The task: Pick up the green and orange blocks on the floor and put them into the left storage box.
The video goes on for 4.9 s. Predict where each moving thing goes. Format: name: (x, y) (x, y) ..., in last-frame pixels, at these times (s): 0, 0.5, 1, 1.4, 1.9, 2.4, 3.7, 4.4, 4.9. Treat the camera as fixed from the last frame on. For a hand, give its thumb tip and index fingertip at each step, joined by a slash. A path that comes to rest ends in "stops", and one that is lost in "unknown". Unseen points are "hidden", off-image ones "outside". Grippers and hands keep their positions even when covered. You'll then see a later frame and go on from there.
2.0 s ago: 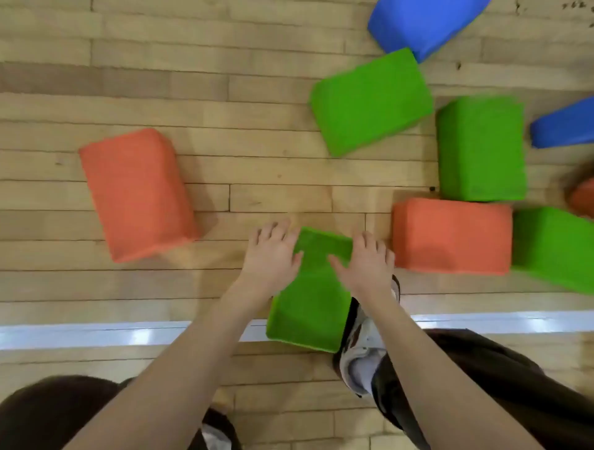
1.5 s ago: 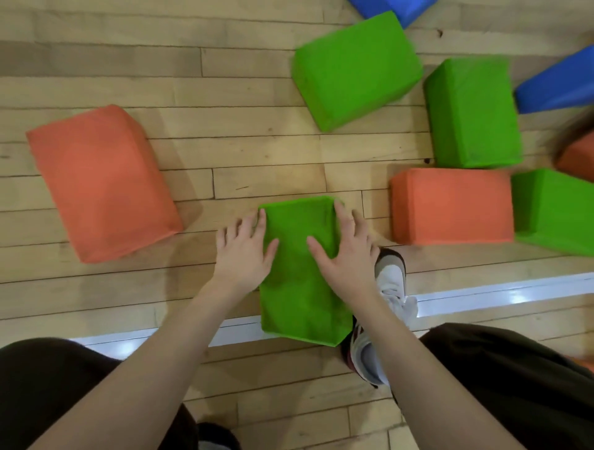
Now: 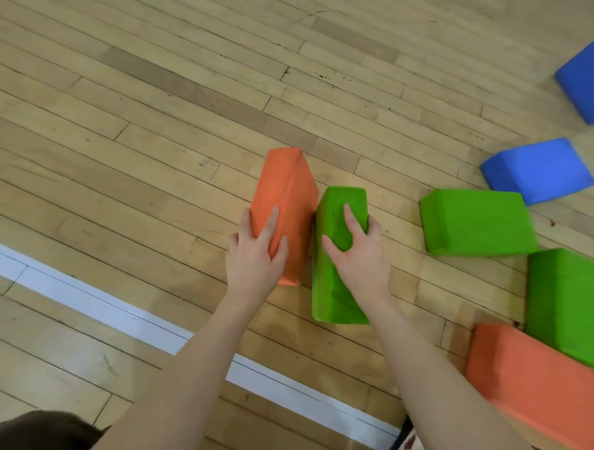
green foam block: (340, 255) hidden hidden hidden hidden outside outside outside outside
orange foam block: (284, 213) (544, 9) hidden outside outside outside outside outside outside

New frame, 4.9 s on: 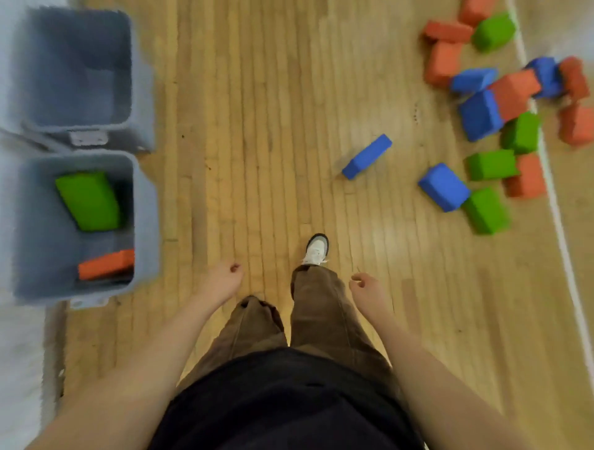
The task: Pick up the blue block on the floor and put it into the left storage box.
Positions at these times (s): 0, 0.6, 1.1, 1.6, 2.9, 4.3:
blue foam block: (367, 156) (367, 156) (367, 156) (367, 156) (427, 148) (445, 123)
blue foam block: (444, 186) (444, 186) (444, 186) (444, 186) (450, 195) (458, 155)
left hand: (243, 263)/(245, 266) (386, 152)/(378, 159) (394, 48)/(388, 57) (424, 84)/(421, 80) (437, 147)/(445, 134) (452, 124)/(456, 112)
right hand: (352, 279)/(354, 275) (458, 213)/(451, 215) (456, 86)/(450, 94) (442, 100)/(441, 102) (441, 164)/(445, 171) (457, 144)/(469, 143)

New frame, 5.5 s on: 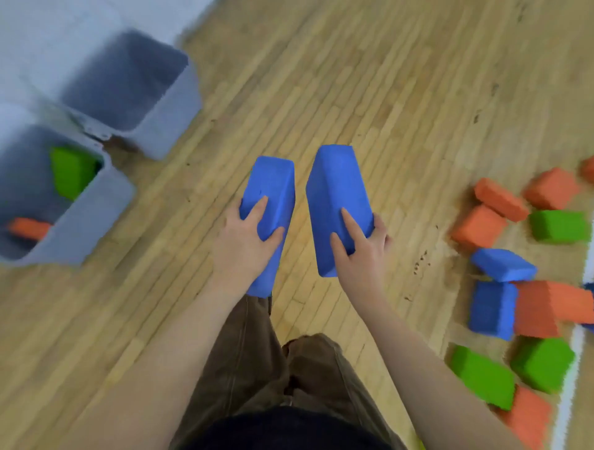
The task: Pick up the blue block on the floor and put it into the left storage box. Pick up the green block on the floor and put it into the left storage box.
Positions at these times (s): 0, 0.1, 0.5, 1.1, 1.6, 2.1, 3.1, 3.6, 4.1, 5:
blue foam block: (268, 223) (225, 237) (66, 283) outside outside (34, 233) (34, 233) hidden hidden hidden
blue foam block: (339, 209) (295, 204) (117, 203) (69, 172) (12, 153) (29, 209) (29, 209) hidden hidden hidden
left hand: (279, 224)/(262, 193) (214, 238)/(190, 211) outside outside outside outside (22, 261)/(15, 272) (244, 309)/(240, 310) (363, 240)/(356, 245) outside
right hand: (335, 234)/(342, 209) (281, 233)/(282, 206) (18, 239)/(1, 212) outside outside outside (101, 366)/(99, 364) outside (434, 352)/(427, 348) outside

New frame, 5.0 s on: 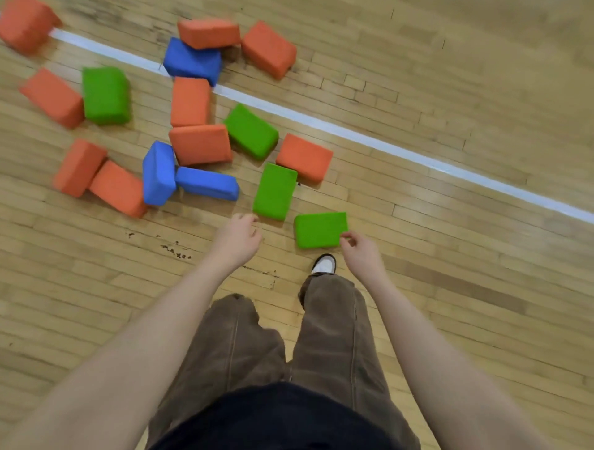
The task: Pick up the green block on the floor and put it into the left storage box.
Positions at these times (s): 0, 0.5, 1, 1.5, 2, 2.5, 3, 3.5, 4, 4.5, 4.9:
green foam block: (320, 230) (320, 230) (323, 227) (323, 229) (321, 216) (322, 211) (305, 201) (302, 201) (300, 200) (288, 187) (256, 189)
green foam block: (275, 191) (275, 191) (275, 191) (275, 191) (275, 191) (275, 191) (277, 192) (278, 190) (277, 190) (256, 187) (208, 181)
left hand: (258, 227)/(255, 216) (303, 209)/(303, 195) (309, 243)/(311, 220) (307, 248)/(310, 222) (303, 221)/(303, 212) (303, 230)/(301, 208) (274, 202)/(266, 187) (275, 205)/(266, 187) (274, 198)/(272, 184) (255, 198)/(251, 186) (204, 209)/(200, 191)
right hand: (343, 237)/(340, 236) (334, 218)/(335, 208) (318, 247)/(323, 223) (315, 247)/(319, 224) (314, 220)/(320, 211) (313, 207)/(332, 205) (292, 200)/(310, 188) (291, 202)/(305, 187) (289, 201)/(303, 187) (277, 188)/(292, 165) (233, 191)/(248, 149)

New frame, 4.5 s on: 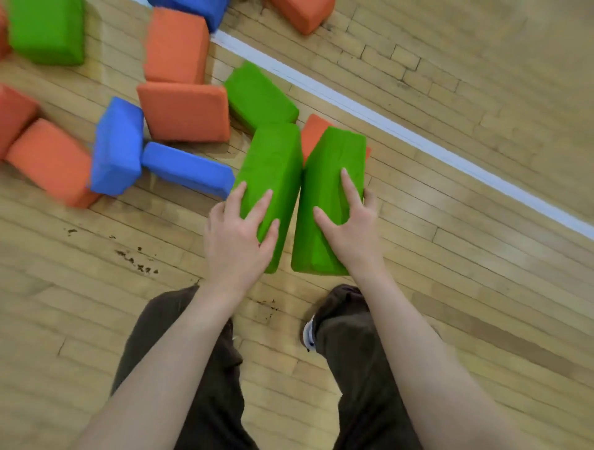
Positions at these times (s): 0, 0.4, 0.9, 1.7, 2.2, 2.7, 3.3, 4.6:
green foam block: (329, 201) (300, 281) hidden hidden hidden hidden hidden hidden
green foam block: (270, 193) (200, 191) (119, 408) outside outside outside outside outside
left hand: (274, 221)/(268, 195) (114, 371)/(125, 252) unknown
right hand: (316, 205)/(348, 165) (254, 274)/(331, 113) unknown

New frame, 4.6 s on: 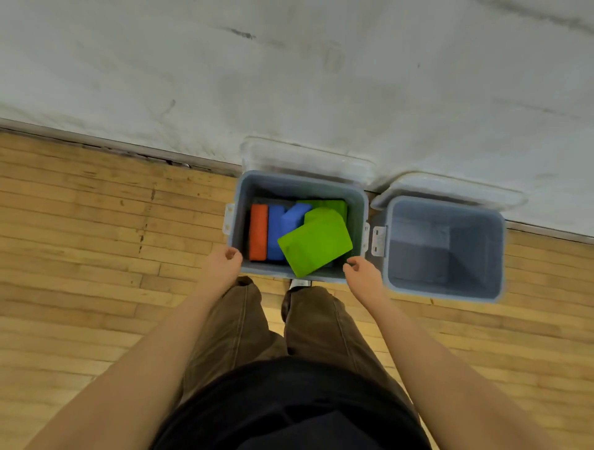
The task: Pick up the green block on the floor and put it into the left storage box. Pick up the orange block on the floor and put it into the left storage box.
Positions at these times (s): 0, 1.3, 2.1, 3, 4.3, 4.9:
left hand: (238, 252)/(238, 251) outside outside outside outside outside
right hand: (347, 265)/(347, 261) outside outside outside outside outside

